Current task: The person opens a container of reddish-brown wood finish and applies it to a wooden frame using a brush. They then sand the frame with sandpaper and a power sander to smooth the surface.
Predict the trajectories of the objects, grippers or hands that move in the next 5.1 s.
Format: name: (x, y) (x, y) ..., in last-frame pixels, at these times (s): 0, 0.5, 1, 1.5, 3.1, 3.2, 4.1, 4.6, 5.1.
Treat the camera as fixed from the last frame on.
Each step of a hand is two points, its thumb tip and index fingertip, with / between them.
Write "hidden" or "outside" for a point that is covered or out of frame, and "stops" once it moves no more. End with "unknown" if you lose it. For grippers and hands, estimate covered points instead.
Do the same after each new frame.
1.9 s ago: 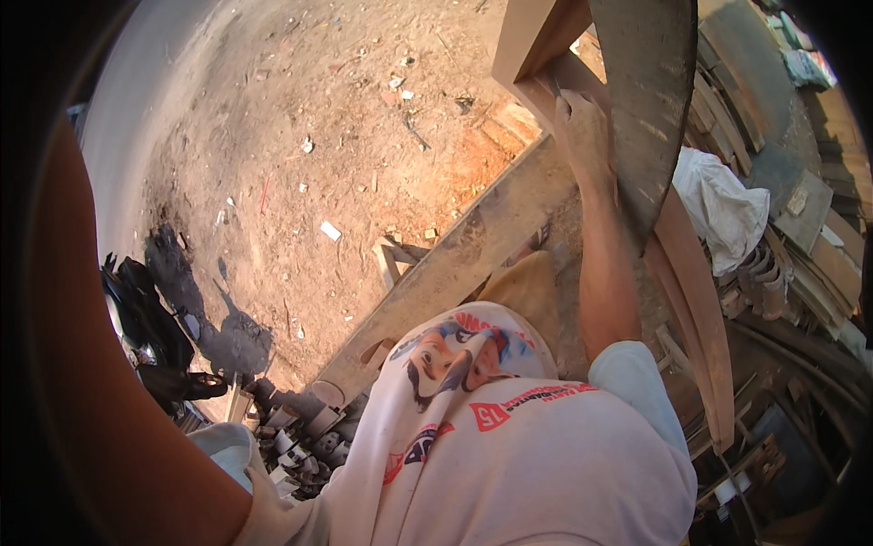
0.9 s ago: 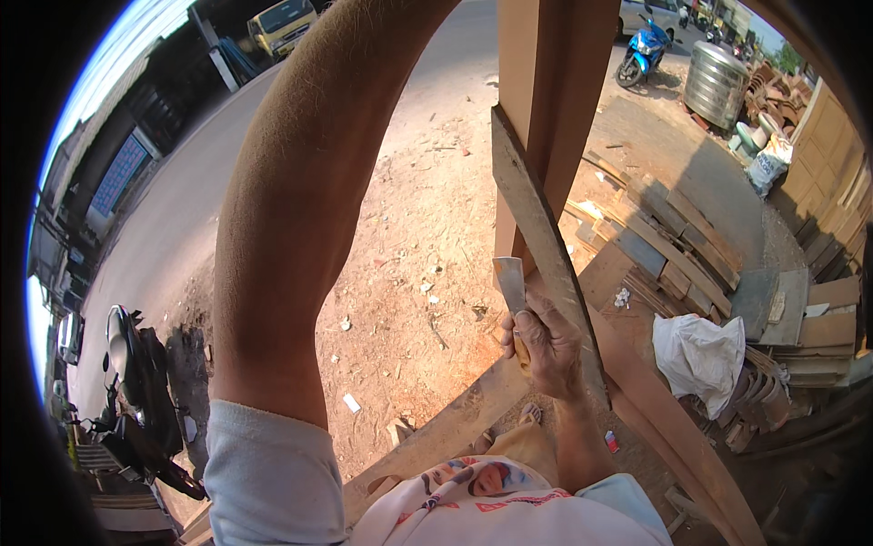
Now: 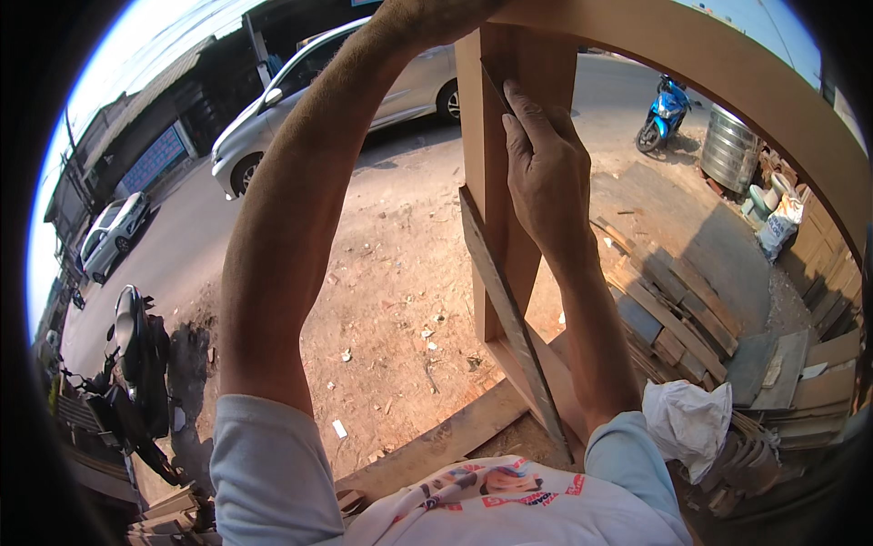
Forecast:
putty knife with wooden handle: (505, 100) (505, 71) (504, 76) (500, 72) (503, 74) (502, 84) (501, 64) stops
right hand: (510, 122)/(509, 91) (512, 92)/(512, 68) (508, 96)/(512, 72) (504, 88)/(507, 61) (509, 93)/(514, 71) (509, 92)/(514, 70) (502, 86)/(508, 63) (502, 90)/(509, 65) (502, 84)/(510, 58)

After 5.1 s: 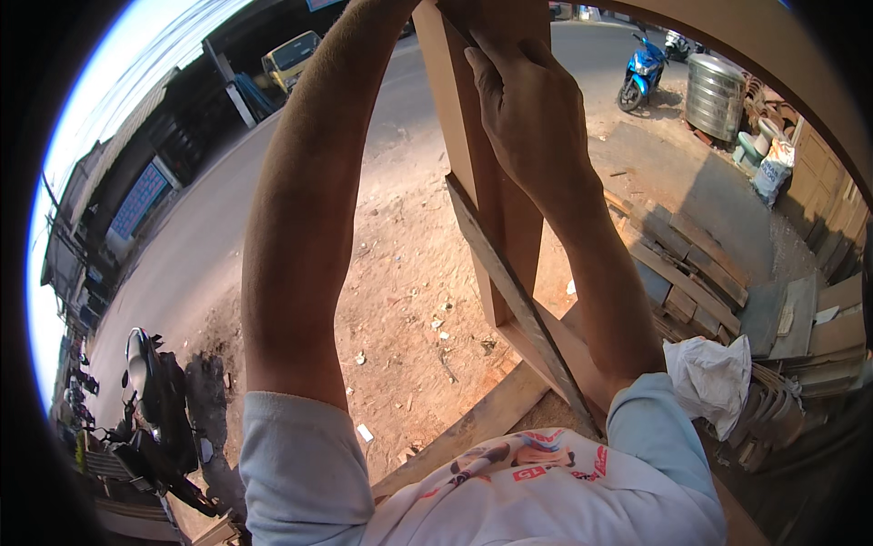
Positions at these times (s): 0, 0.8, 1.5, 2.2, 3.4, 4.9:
putty knife with wooden handle: (467, 35) (460, 29) (459, 39) (469, 47) (556, 42) (549, 33)
right hand: (471, 60)/(475, 31) (466, 61)/(471, 33) (465, 63)/(466, 32) (472, 66)/(479, 41) (529, 60)/(536, 57) (523, 47)/(530, 65)

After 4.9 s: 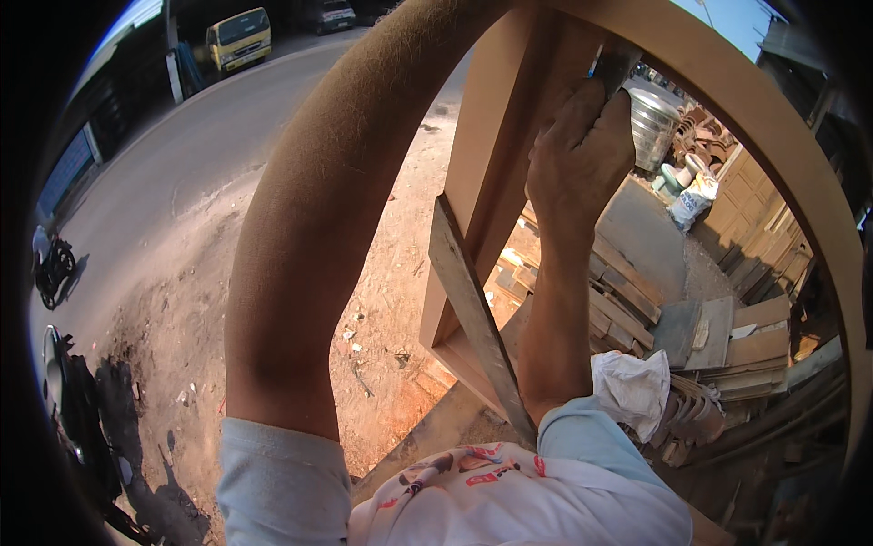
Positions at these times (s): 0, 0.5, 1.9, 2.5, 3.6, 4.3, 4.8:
putty knife with wooden handle: (608, 82) (590, 61) (536, 55) (545, 51) (533, 66) (530, 48) (533, 42)
right hand: (578, 86)/(575, 104) (578, 81)/(574, 94) (533, 78)/(543, 56) (543, 76)/(551, 50) (525, 85)/(535, 64) (527, 73)/(537, 48) (527, 68)/(537, 45)

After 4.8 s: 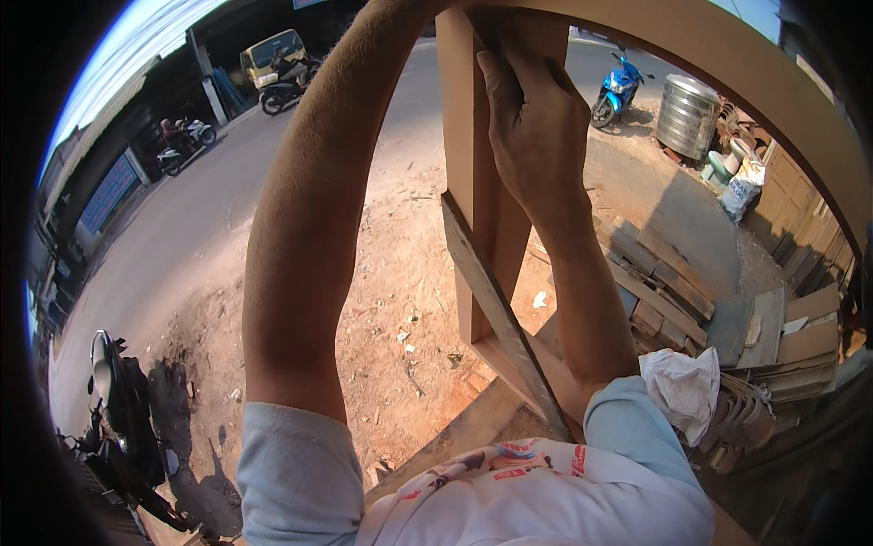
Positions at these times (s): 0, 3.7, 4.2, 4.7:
putty knife with wooden handle: (491, 41) (539, 492) (641, 484) (626, 491)
right hand: (488, 67)/(499, 42) (541, 503)/(539, 492) (633, 492)/(635, 491) (623, 500)/(618, 500)

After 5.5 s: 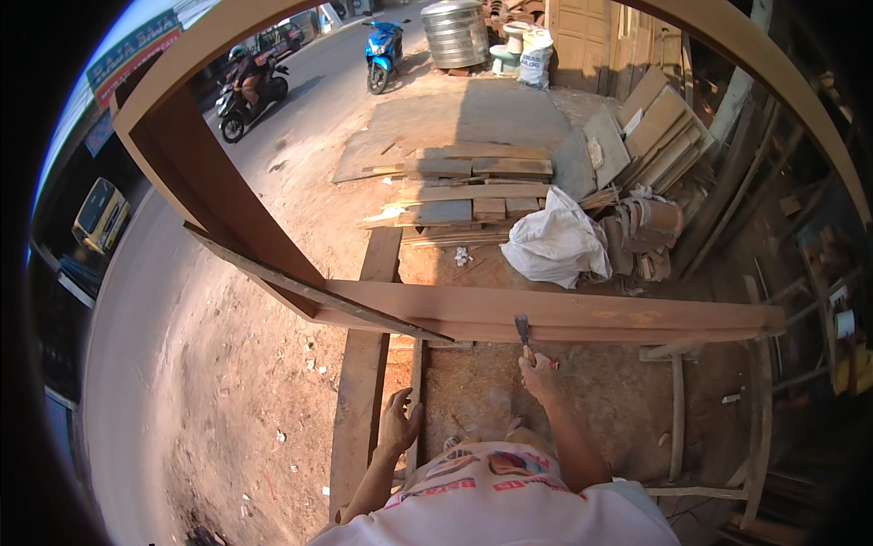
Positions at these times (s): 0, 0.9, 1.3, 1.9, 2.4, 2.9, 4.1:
putty knife with wooden handle: (525, 343) (620, 339) (549, 323) (572, 334) (539, 345) (583, 353) (624, 315)
left hand: (419, 405)/(409, 389) (464, 434)/(454, 427) (480, 406)/(470, 398) (455, 408)/(446, 403) (499, 377)/(486, 343) (552, 336)/(547, 323) (540, 319)/(531, 319)
right hand: (523, 357)/(527, 365) (611, 349)/(607, 359) (548, 336)/(555, 342) (567, 362)/(580, 335) (548, 343)/(537, 343) (600, 343)/(585, 347) (610, 310)/(602, 322)

